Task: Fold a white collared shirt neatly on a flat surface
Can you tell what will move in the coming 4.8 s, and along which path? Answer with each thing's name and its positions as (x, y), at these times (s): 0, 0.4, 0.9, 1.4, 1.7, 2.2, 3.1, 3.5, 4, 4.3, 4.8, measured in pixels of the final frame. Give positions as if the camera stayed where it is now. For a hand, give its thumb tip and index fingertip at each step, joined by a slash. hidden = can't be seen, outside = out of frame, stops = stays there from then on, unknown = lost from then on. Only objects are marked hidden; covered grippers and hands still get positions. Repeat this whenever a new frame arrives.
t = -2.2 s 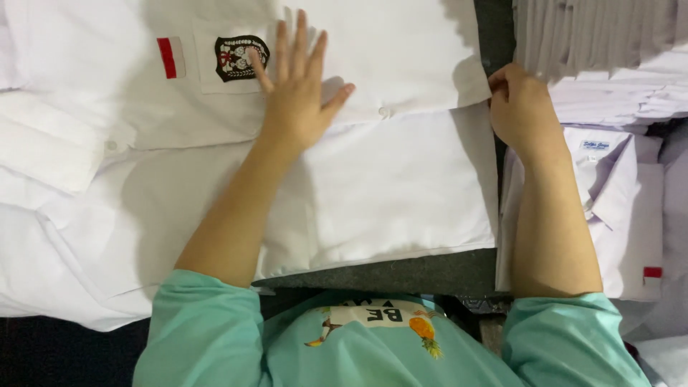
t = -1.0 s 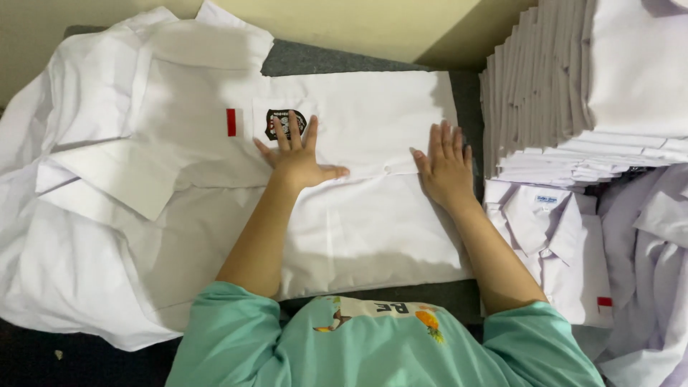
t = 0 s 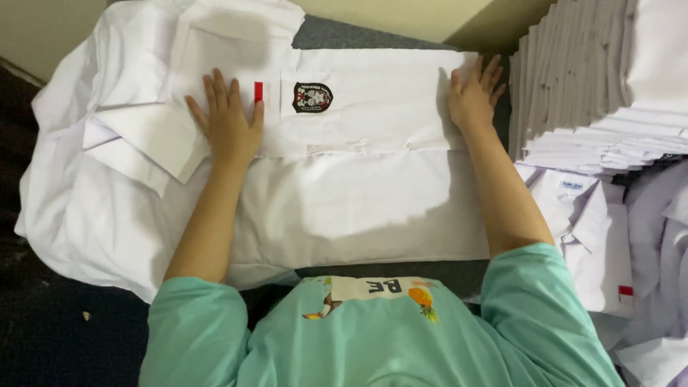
white collared shirt with pocket badge: (292, 157) (294, 158) (292, 160) (296, 159) (296, 158) (281, 183) (292, 217) (322, 239) (318, 232) (348, 246) (339, 249)
left hand: (259, 104)/(234, 79) (245, 144)/(218, 112) (329, 192)/(303, 156) (256, 191)/(231, 167) (193, 228)/(151, 212) (96, 202)/(90, 229) (151, 136)/(140, 132) (213, 126)/(179, 97) (245, 259)/(239, 267) (229, 255)/(227, 267) (182, 209)/(150, 203)
right hand: (457, 70)/(484, 56) (443, 131)/(462, 105) (344, 209)/(354, 169) (455, 204)/(478, 182) (467, 199)/(496, 177) (466, 238)/(490, 255) (487, 238)/(502, 238) (484, 252)/(482, 239) (397, 172)/(402, 170) (455, 232)/(467, 245) (472, 204)/(486, 189)

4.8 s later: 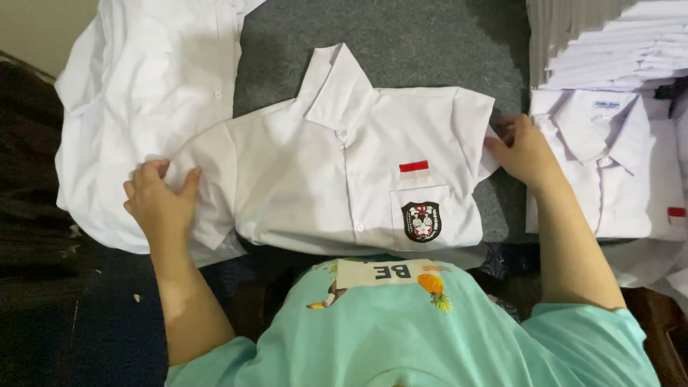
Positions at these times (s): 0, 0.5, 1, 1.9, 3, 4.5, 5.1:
white collared shirt with pocket badge: (353, 199) (359, 196) (359, 198) (358, 183) stops
left hand: (197, 172)/(167, 168) (205, 161)/(190, 137) (280, 112)/(263, 108) (335, 162)/(316, 127) (339, 45)/(335, 45) (334, 49)/(339, 41) (336, 63)/(339, 58)
right hand: (490, 141)/(505, 124) (568, 151)/(589, 149) (474, 110)/(492, 108) (416, 129)/(421, 100) (336, 109)/(354, 44) (353, 88)/(357, 93) (365, 96)/(370, 90)

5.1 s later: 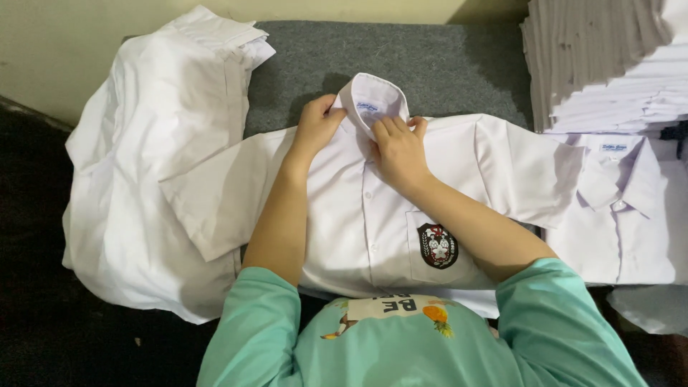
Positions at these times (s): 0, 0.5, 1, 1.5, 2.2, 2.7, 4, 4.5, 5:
left hand: (343, 111)/(346, 106) (335, 96)/(350, 89) (357, 97)/(345, 77) (393, 130)/(373, 95) (397, 152)/(372, 94) (375, 100)/(373, 99) (340, 99)/(335, 91) (342, 99)/(338, 88) (348, 102)/(345, 96)
right hand: (372, 144)/(378, 139) (352, 166)/(350, 160) (391, 114)/(402, 109) (388, 103)/(396, 94) (401, 97)/(395, 103) (396, 94)/(402, 123) (399, 102)/(398, 91) (372, 119)/(375, 111) (389, 108)/(392, 110)

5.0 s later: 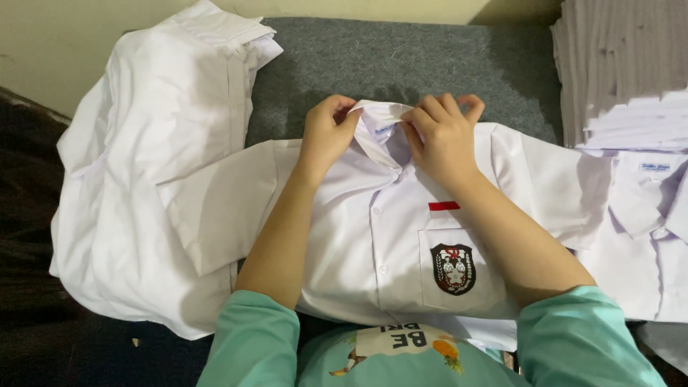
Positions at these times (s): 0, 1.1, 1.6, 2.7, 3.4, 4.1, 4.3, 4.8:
left hand: (361, 112)/(358, 105) (357, 102)/(354, 102) (370, 107)/(360, 96) (378, 127)/(383, 122) (347, 115)/(358, 125) (382, 120)/(363, 135) (382, 109)/(355, 129) (390, 116)/(366, 138)
right hand: (407, 121)/(410, 124) (424, 108)/(425, 108) (422, 103)/(427, 105) (398, 125)/(405, 125) (382, 151)/(391, 150) (374, 165)/(380, 155) (376, 159)/(390, 156) (378, 150)/(392, 158)

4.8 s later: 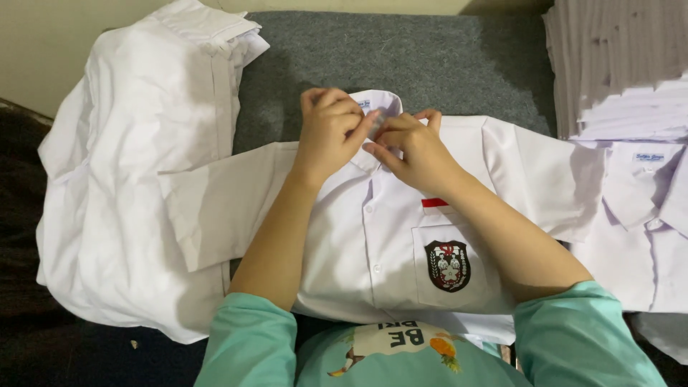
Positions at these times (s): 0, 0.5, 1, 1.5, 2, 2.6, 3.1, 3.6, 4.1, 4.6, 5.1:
left hand: (380, 114)/(357, 138) (370, 106)/(350, 123) (319, 125)/(317, 145) (321, 95)/(305, 113) (349, 113)/(346, 94) (353, 104)/(351, 95) (373, 128)/(371, 108) (363, 116)/(361, 102) (354, 119)/(358, 112) (365, 112)/(374, 116) (365, 106)/(373, 125)
right hand: (369, 149)/(384, 157) (367, 139)/(376, 135) (418, 113)/(420, 116) (441, 88)/(444, 94) (408, 103)/(403, 89) (405, 103)/(410, 103) (387, 123)/(396, 111) (398, 109)/(404, 111) (397, 108)/(404, 111) (368, 142)/(386, 138) (345, 172)/(350, 162)

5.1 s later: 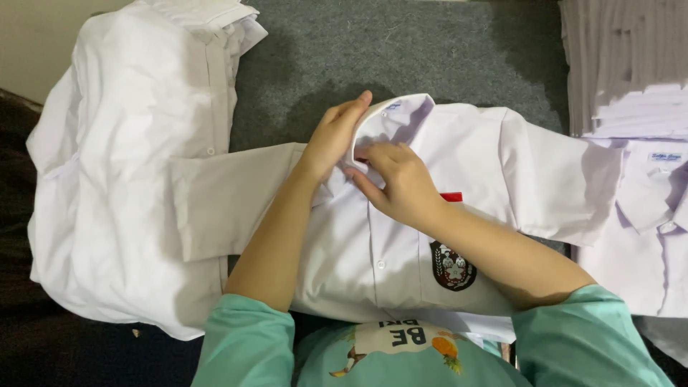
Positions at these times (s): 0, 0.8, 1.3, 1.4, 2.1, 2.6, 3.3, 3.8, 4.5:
left hand: (370, 99)/(378, 119) (349, 87)/(355, 110) (361, 90)/(364, 113) (360, 90)/(365, 114) (357, 87)/(361, 114) (340, 86)/(349, 110) (329, 138)/(336, 139) (324, 98)/(324, 101) (358, 97)/(352, 89)
right hand: (348, 170)/(354, 160) (358, 162)/(373, 167) (371, 142)/(382, 156) (371, 142)/(381, 155) (368, 148)/(380, 157) (365, 151)/(372, 153) (430, 117)/(428, 95) (446, 83)/(442, 86) (403, 99)/(407, 78)

